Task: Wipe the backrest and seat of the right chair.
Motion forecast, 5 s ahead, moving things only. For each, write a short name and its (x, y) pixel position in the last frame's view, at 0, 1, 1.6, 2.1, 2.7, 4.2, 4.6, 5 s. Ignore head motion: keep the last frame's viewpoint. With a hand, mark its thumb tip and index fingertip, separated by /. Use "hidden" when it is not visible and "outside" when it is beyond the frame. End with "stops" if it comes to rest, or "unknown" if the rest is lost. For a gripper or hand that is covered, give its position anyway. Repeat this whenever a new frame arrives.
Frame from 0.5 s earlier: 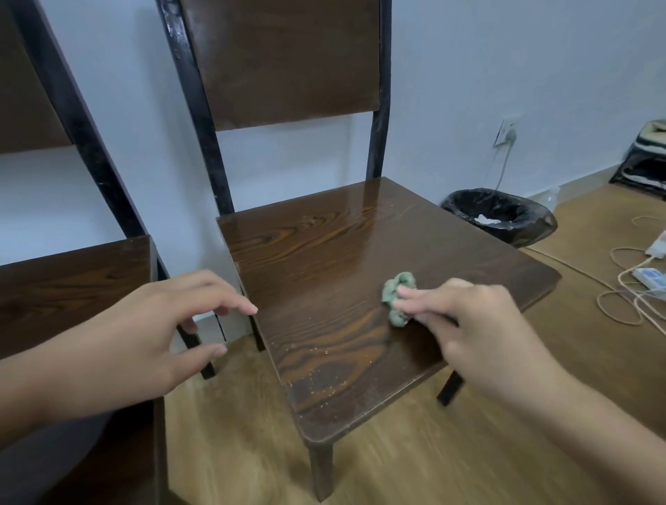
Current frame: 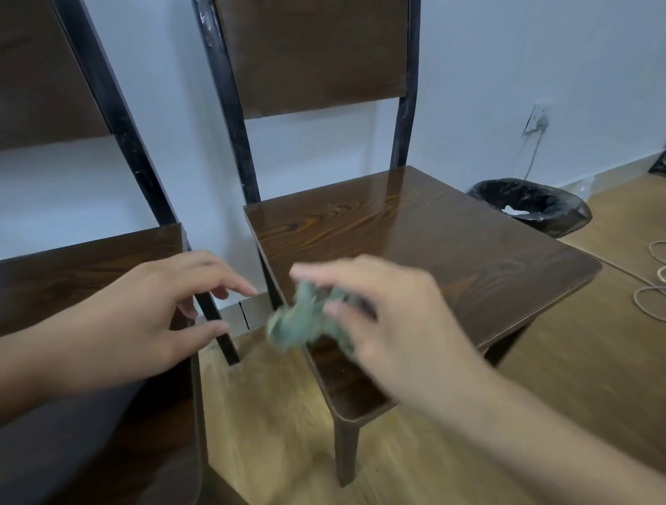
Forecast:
crumpled green rag: (310, 321) (314, 374) (371, 248) (433, 233) (353, 215) (566, 240) (462, 199) outside
left hand: (227, 332)/(261, 295) (229, 318)/(261, 284) (237, 309)/(268, 276) (246, 293)/(277, 262) (232, 283)/(260, 259) (207, 277)/(232, 251) (3, 264)/(48, 233) unknown
right hand: (337, 305)/(300, 275) (319, 386)/(292, 354) (381, 252)/(363, 235) (458, 239)/(432, 236) (375, 216)/(349, 210) (594, 280)/(570, 268) (487, 222)/(457, 203) outside

